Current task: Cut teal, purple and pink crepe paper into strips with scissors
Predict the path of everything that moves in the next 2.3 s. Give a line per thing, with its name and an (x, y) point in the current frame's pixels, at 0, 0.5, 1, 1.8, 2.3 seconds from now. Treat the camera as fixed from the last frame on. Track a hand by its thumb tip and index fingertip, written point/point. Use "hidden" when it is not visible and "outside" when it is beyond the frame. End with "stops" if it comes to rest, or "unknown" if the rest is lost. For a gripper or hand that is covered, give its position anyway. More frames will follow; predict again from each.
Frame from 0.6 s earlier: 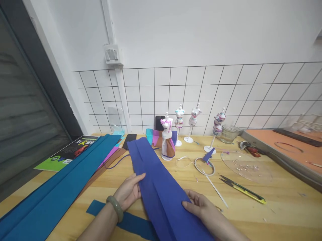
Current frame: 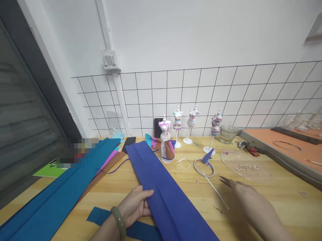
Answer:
yellow-handled snip scissors: (229, 183) (239, 180) (200, 198) (195, 195) (196, 189)
left hand: (156, 190)/(159, 188) (162, 197)/(165, 193) (163, 199)/(167, 193) (164, 198)/(168, 192) (171, 207)/(175, 200)
right hand: (237, 195)/(228, 190) (246, 188)/(246, 195) (195, 206)/(196, 203) (193, 198)/(197, 204) (191, 191)/(195, 197)

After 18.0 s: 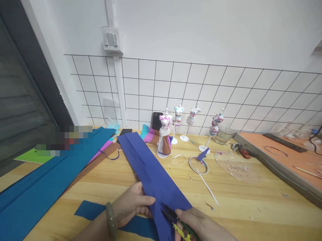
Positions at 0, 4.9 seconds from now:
yellow-handled snip scissors: (176, 223) (164, 213)
left hand: (159, 200)/(161, 192) (160, 208)/(166, 196)
right hand: (177, 217)/outside (158, 220)/(161, 226)

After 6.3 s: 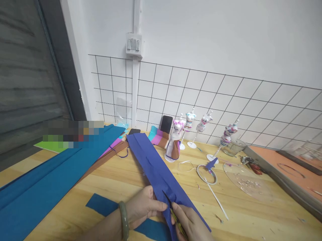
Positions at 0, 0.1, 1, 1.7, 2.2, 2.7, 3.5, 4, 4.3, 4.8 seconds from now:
yellow-handled snip scissors: (173, 212) (172, 212) (171, 211) (170, 204) (169, 203) (169, 203) (167, 201) stops
left hand: (174, 210)/(177, 199) (172, 209)/(176, 198) (163, 195)/(164, 186) (163, 195)/(165, 185) (163, 196)/(165, 186) (162, 190)/(164, 184) (162, 189)/(162, 181) stops
right hand: (169, 199)/(171, 223) (170, 200)/(171, 223) (168, 197)/(168, 223) (165, 191)/(168, 217) (165, 191)/(168, 219) (165, 191)/(169, 218) (162, 186)/(165, 218) (162, 185)/(166, 218) (161, 185)/(164, 215) (161, 186)/(162, 212)

